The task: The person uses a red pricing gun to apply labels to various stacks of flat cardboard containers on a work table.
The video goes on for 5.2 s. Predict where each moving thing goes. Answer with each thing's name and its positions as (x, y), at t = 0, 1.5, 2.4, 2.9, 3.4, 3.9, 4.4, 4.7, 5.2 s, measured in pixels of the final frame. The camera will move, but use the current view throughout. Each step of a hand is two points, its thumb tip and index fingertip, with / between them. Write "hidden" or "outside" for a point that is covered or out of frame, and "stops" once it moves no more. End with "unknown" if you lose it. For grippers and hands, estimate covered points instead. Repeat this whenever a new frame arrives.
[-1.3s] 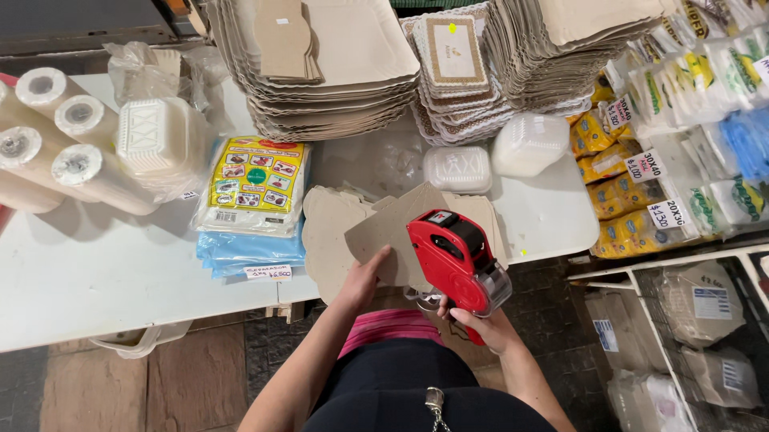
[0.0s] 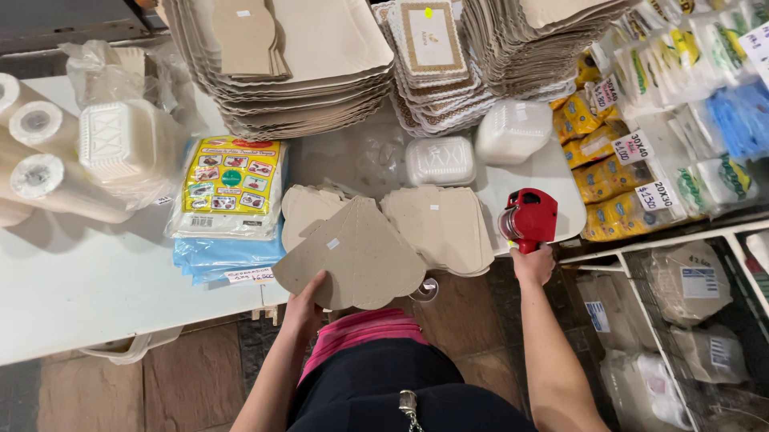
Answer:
red pricing gun: (530, 218) (516, 208) (516, 208) (516, 208) (518, 204) (547, 214) (463, 258) (435, 257) (448, 280)
flat scalloped cardboard container: (354, 258) (438, 231) (447, 229) stops
flat scalloped cardboard container: (308, 212) (308, 212) (373, 224) (407, 246) (384, 250) (386, 252) (394, 251) (384, 253) (396, 236)
left hand: (324, 273)/(315, 269) (339, 307)/(332, 263) (386, 264)/(391, 230) (374, 235)/(366, 206) (359, 246)/(359, 241) (361, 246)/(361, 240) (375, 236)/(387, 229) (376, 240)/(390, 231) (370, 236)/(380, 230)
right hand: (511, 250)/(536, 246) (472, 235)/(488, 217) (376, 271)/(389, 231) (449, 258)/(445, 261) (493, 228)/(521, 232) (527, 241)/(528, 236) (451, 299)/(446, 300) (431, 302)/(429, 299) (454, 327)/(452, 323)

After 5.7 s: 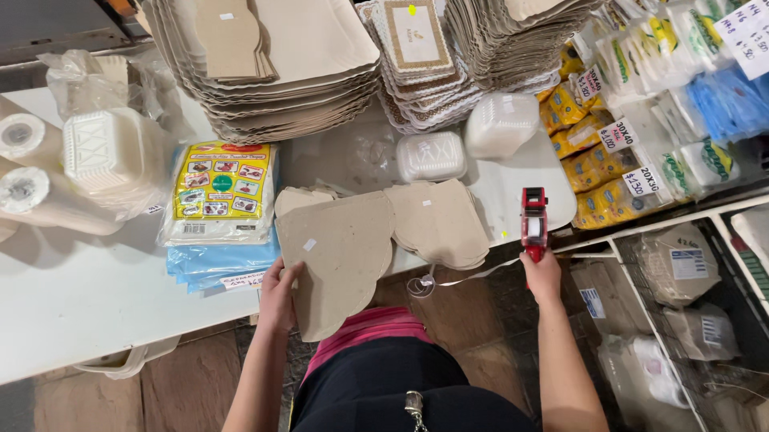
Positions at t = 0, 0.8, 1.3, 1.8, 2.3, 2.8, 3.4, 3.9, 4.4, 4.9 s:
red pricing gun: (533, 218) (508, 195) stops
flat scalloped cardboard container: (336, 257) (336, 271) (392, 255) (434, 227) stops
flat scalloped cardboard container: (298, 200) (298, 200) (298, 200) (298, 200) (298, 200) (298, 200) (277, 248) (283, 240) (323, 239) (379, 237)
left hand: (302, 261)/(302, 258) (301, 272)/(303, 264) (345, 241)/(351, 226) (347, 303)/(340, 260) (347, 286)/(336, 248) (357, 285)/(338, 244) (347, 263)/(330, 244) (340, 258)/(327, 242) (356, 263)/(324, 211) (366, 236)/(367, 236)
right hand: (519, 252)/(531, 252) (490, 216)/(517, 218) (438, 238)/(441, 224) (472, 236)/(484, 236) (386, 260)/(384, 246) (374, 261)/(373, 249) (346, 250)/(347, 245) (353, 246)/(371, 225) (376, 236)/(379, 225) (477, 195)/(486, 189)

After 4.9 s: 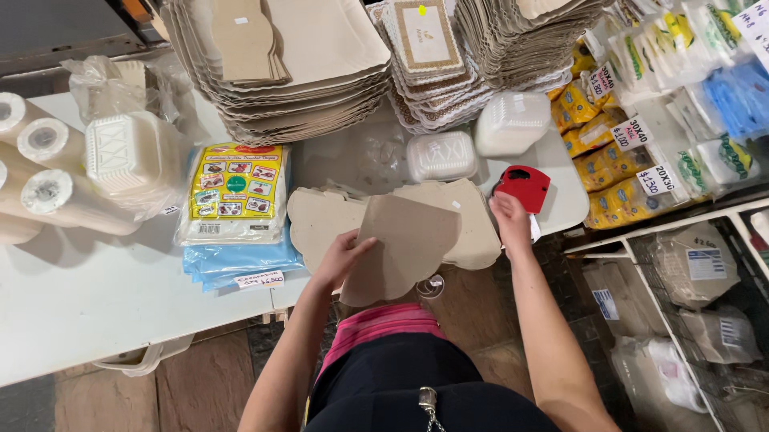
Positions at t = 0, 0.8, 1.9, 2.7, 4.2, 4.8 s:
red pricing gun: (523, 190) (548, 192) (439, 258) (545, 214) (522, 199) (522, 199)
flat scalloped cardboard container: (400, 246) (386, 239) (402, 230) (383, 256) (451, 215) (457, 208)
left hand: (379, 239)/(379, 239) (356, 239)/(358, 237) (382, 229)/(397, 220) (344, 253)/(352, 246) (374, 281)/(352, 240) (338, 281)/(337, 254)
right hand: (489, 198)/(498, 191) (531, 225)/(537, 219) (439, 299)/(436, 297) (526, 250)/(548, 245) (496, 236)/(514, 232) (465, 256)/(492, 225)

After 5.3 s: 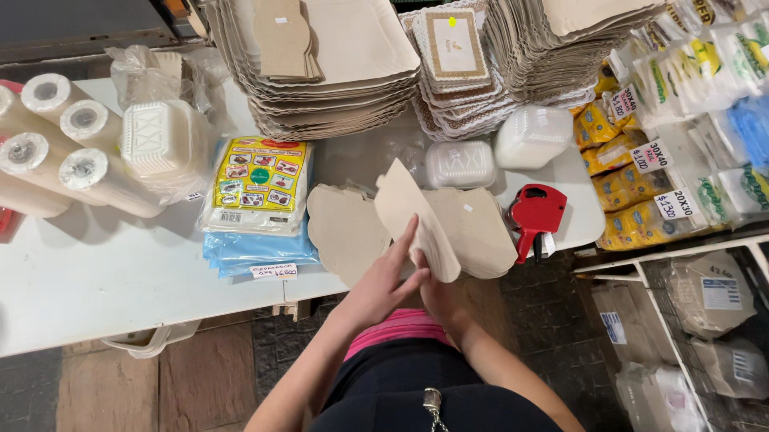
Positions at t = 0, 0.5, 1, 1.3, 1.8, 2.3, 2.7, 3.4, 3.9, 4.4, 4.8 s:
red pricing gun: (537, 211) (537, 211) (537, 209) (538, 209) (580, 226) (477, 260) (441, 254) (541, 257) (552, 219) (539, 209) (539, 208)
flat scalloped cardboard container: (416, 222) (441, 236) (409, 223) (398, 230) (389, 224) (414, 217) (413, 207) (394, 223) (370, 244) (369, 251) (426, 260)
left hand: (428, 274)/(418, 216) (390, 245)/(378, 213) (367, 232)/(368, 236) (362, 238)/(362, 238) (357, 231)/(358, 231) (390, 218)/(399, 219) (393, 223)/(407, 230) (352, 224)/(362, 222) (323, 250)/(331, 249) (328, 254)/(333, 250) (400, 246)/(403, 247)
right hand: (417, 265)/(422, 232) (459, 260)/(466, 241) (514, 226)/(542, 227) (513, 238)/(543, 238) (557, 269)/(556, 249) (462, 300)/(461, 294) (436, 296)/(435, 288) (525, 293)/(532, 299) (535, 243)/(559, 245) (516, 232)/(538, 236) (465, 246)/(463, 216)

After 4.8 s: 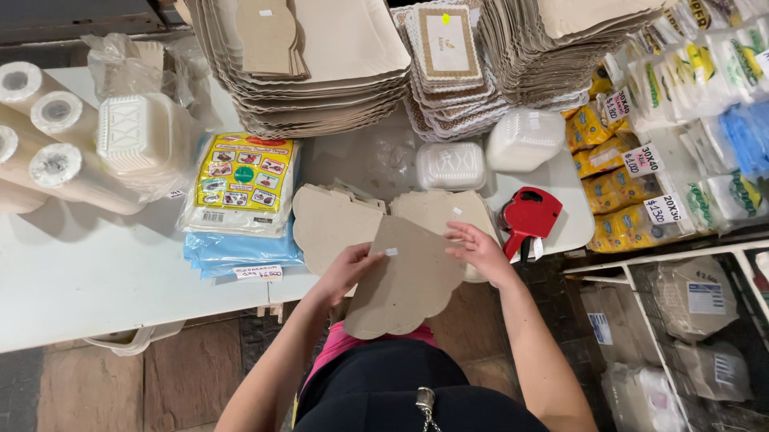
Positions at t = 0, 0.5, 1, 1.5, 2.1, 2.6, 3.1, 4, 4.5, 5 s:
red pricing gun: (530, 215) (530, 215) (530, 215) (530, 215) (530, 215) (530, 215) (530, 215) (527, 210) (571, 227) (477, 267)
flat scalloped cardboard container: (402, 276) (445, 233) stops
flat scalloped cardboard container: (332, 223) (332, 223) (335, 230) (353, 231) (341, 231) (337, 246) (376, 219) (399, 233) (391, 225) (408, 239)
left hand: (384, 253)/(387, 254) (366, 290)/(345, 247) (363, 290)/(347, 254) (365, 288)/(370, 260) (362, 270)/(351, 259) (273, 267)/(270, 278) (390, 252)/(376, 226) (364, 239)/(366, 237) (361, 229)/(363, 230) (390, 231)/(397, 235)
right hand: (450, 253)/(449, 222) (483, 245)/(493, 240) (476, 242)/(496, 230) (357, 255)/(363, 243) (355, 257)/(361, 241) (379, 262)/(390, 234) (400, 256)/(392, 233) (499, 236)/(534, 240) (542, 269)/(553, 252) (451, 306)/(447, 308)

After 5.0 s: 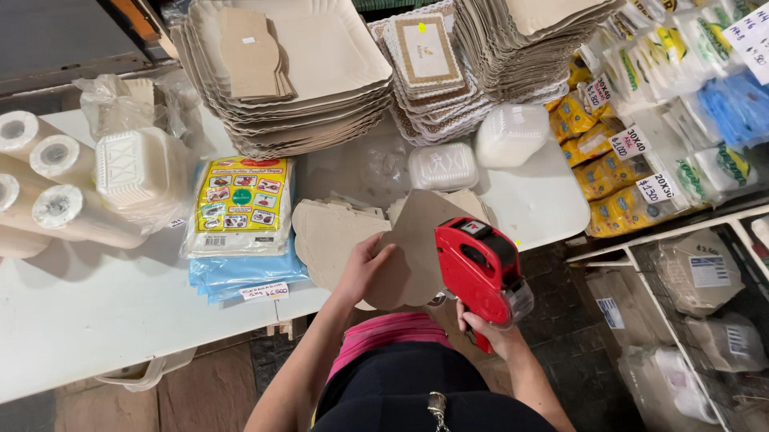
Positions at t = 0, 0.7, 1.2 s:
red pricing gun: (482, 270) (459, 289) (546, 244)
flat scalloped cardboard container: (411, 250) (418, 244) (382, 266)
left hand: (393, 243)/(399, 246) (393, 254)/(404, 246) (349, 271)/(351, 263)
right hand: (461, 311)/(457, 314) (458, 329)/(454, 333) (533, 284)/(556, 277)

